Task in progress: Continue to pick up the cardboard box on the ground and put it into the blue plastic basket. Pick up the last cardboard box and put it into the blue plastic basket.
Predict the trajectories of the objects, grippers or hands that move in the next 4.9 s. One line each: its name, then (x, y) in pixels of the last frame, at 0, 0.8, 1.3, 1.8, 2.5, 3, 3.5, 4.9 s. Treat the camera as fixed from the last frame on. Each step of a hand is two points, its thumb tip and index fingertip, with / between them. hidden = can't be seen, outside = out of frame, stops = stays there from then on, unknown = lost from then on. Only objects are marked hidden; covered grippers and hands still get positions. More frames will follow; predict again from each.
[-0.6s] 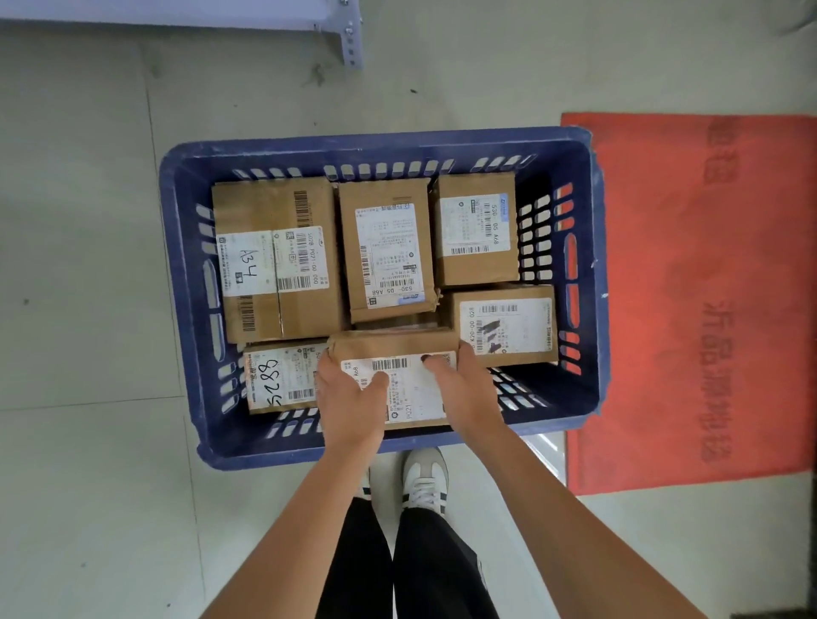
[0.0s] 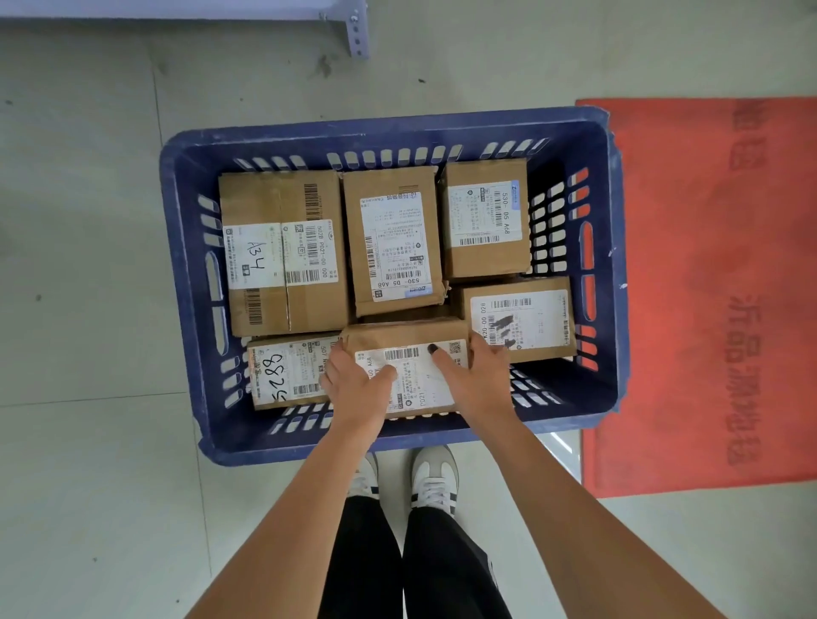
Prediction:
left hand: (396, 368)/(353, 349) (390, 369)/(351, 328) (379, 395)/(366, 352) unknown
right hand: (437, 346)/(457, 333) (442, 364)/(462, 330) (437, 394)/(450, 353) unknown

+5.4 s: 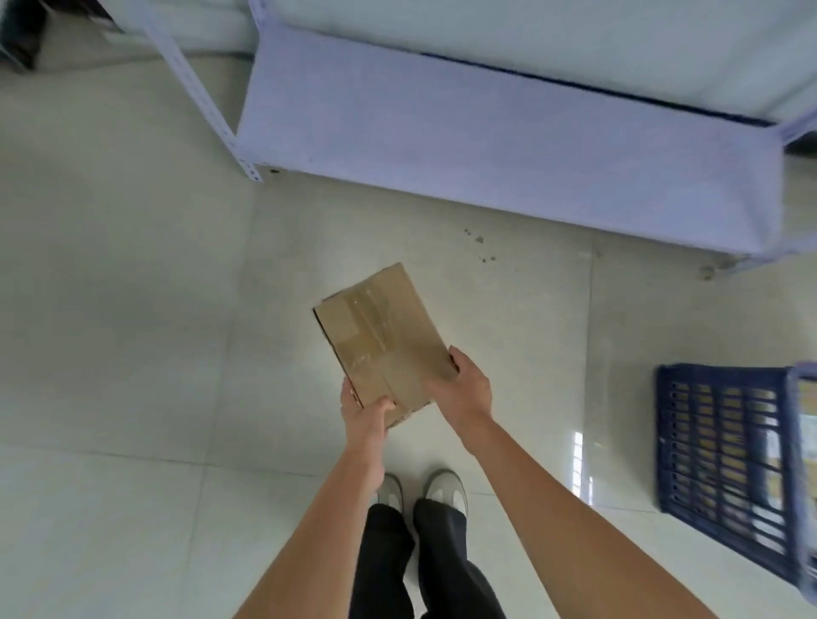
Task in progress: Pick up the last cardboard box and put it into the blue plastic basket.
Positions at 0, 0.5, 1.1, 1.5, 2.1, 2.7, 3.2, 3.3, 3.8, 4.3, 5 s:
flat cardboard box marked 7786: (384, 342) hidden hidden hidden hidden hidden outside outside outside outside outside

